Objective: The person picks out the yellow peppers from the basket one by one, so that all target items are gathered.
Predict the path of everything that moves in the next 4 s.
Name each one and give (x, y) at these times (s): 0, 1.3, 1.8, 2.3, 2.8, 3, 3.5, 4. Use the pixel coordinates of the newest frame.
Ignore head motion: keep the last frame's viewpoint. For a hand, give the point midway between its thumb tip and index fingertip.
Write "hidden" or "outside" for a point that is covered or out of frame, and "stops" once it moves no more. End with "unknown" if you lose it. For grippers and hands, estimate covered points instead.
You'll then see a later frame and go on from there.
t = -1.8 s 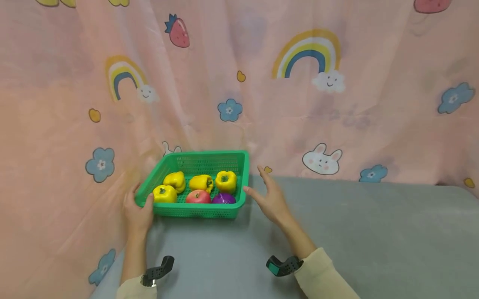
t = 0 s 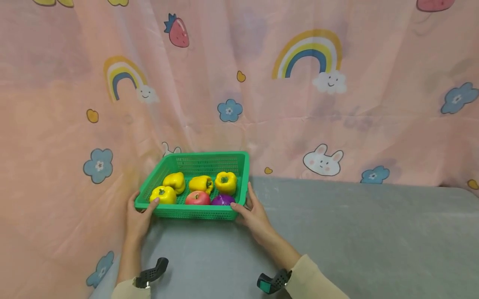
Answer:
green plastic basket: (197, 185) (206, 181) (218, 181) (236, 180) (261, 180) (271, 184) (300, 185) (317, 185)
yellow bell pepper: (226, 183) (235, 180) (248, 179) (265, 178) (289, 178) (298, 182) (325, 184) (342, 184)
yellow bell pepper: (163, 196) (171, 192) (183, 189) (199, 188) (221, 190) (229, 192) (256, 196) (271, 195)
left hand: (154, 193) (163, 189) (175, 186) (193, 185) (217, 188) (226, 190) (249, 194) (264, 192)
right hand: (248, 192) (259, 190) (273, 190) (294, 190) (324, 191) (336, 194) (371, 196) (393, 198)

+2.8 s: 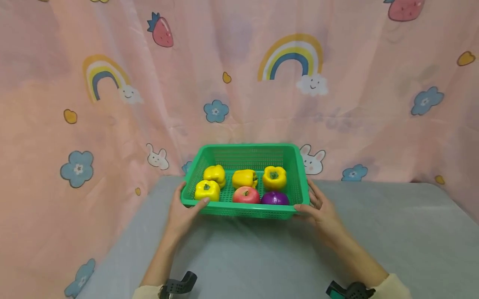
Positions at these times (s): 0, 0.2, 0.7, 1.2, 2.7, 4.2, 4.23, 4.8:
green plastic basket: (247, 180) (256, 183) (283, 184) (298, 184) stops
yellow bell pepper: (275, 178) (283, 181) (308, 182) (324, 182) stops
yellow bell pepper: (207, 191) (216, 192) (242, 196) (257, 195) stops
left hand: (204, 189) (213, 190) (236, 194) (251, 191) (250, 192) (244, 171) stops
right hand: (307, 189) (319, 192) (351, 193) (370, 194) stops

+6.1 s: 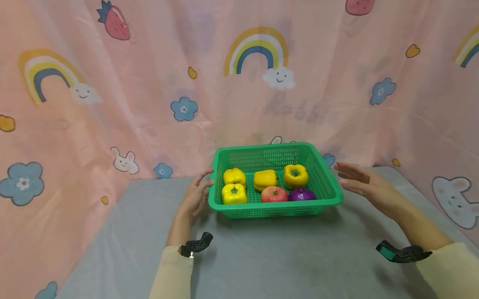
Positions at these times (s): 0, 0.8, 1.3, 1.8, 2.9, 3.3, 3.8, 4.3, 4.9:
yellow bell pepper: (296, 176) (296, 176) (296, 176) (296, 176) (294, 176) (293, 175) (293, 175) (298, 170) (314, 168)
right hand: (344, 172) (314, 157) (296, 159) (294, 159) (293, 170) (292, 171) (292, 172) (296, 167) (313, 165)

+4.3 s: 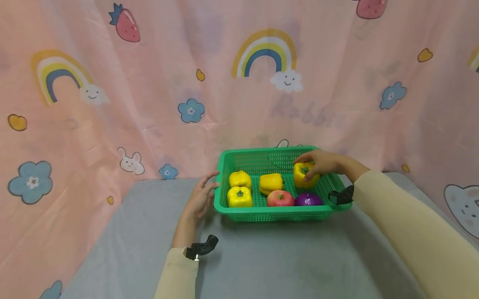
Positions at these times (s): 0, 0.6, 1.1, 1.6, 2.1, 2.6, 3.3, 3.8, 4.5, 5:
yellow bell pepper: (305, 174) (322, 172) (340, 170) (346, 170) (345, 169) (346, 169) (354, 167) (358, 165) (354, 162) (351, 167)
right hand: (303, 171) (321, 169) (338, 163) (348, 162) (350, 165) (351, 167) (362, 163) (365, 162) (359, 159) (356, 164)

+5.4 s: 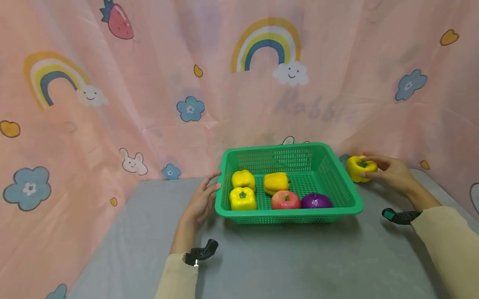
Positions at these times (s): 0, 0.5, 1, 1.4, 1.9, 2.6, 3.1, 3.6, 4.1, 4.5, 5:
right hand: (366, 165) (367, 167) (377, 160) (388, 148) (374, 148) (328, 158) (295, 170) (268, 180) (253, 185) (245, 192) (244, 196)

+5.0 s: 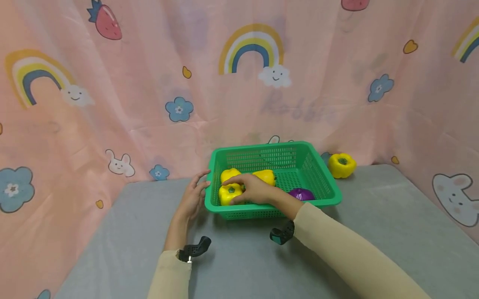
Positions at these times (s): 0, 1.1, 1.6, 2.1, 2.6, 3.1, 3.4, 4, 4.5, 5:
yellow bell pepper: (231, 194) (244, 181) (286, 166) (320, 155) (340, 151) (336, 158) (334, 158) (332, 157) (341, 154) (360, 148)
right hand: (233, 193) (252, 179) (296, 166) (331, 152) (350, 146) (345, 152) (338, 154) (337, 152) (346, 149) (368, 142)

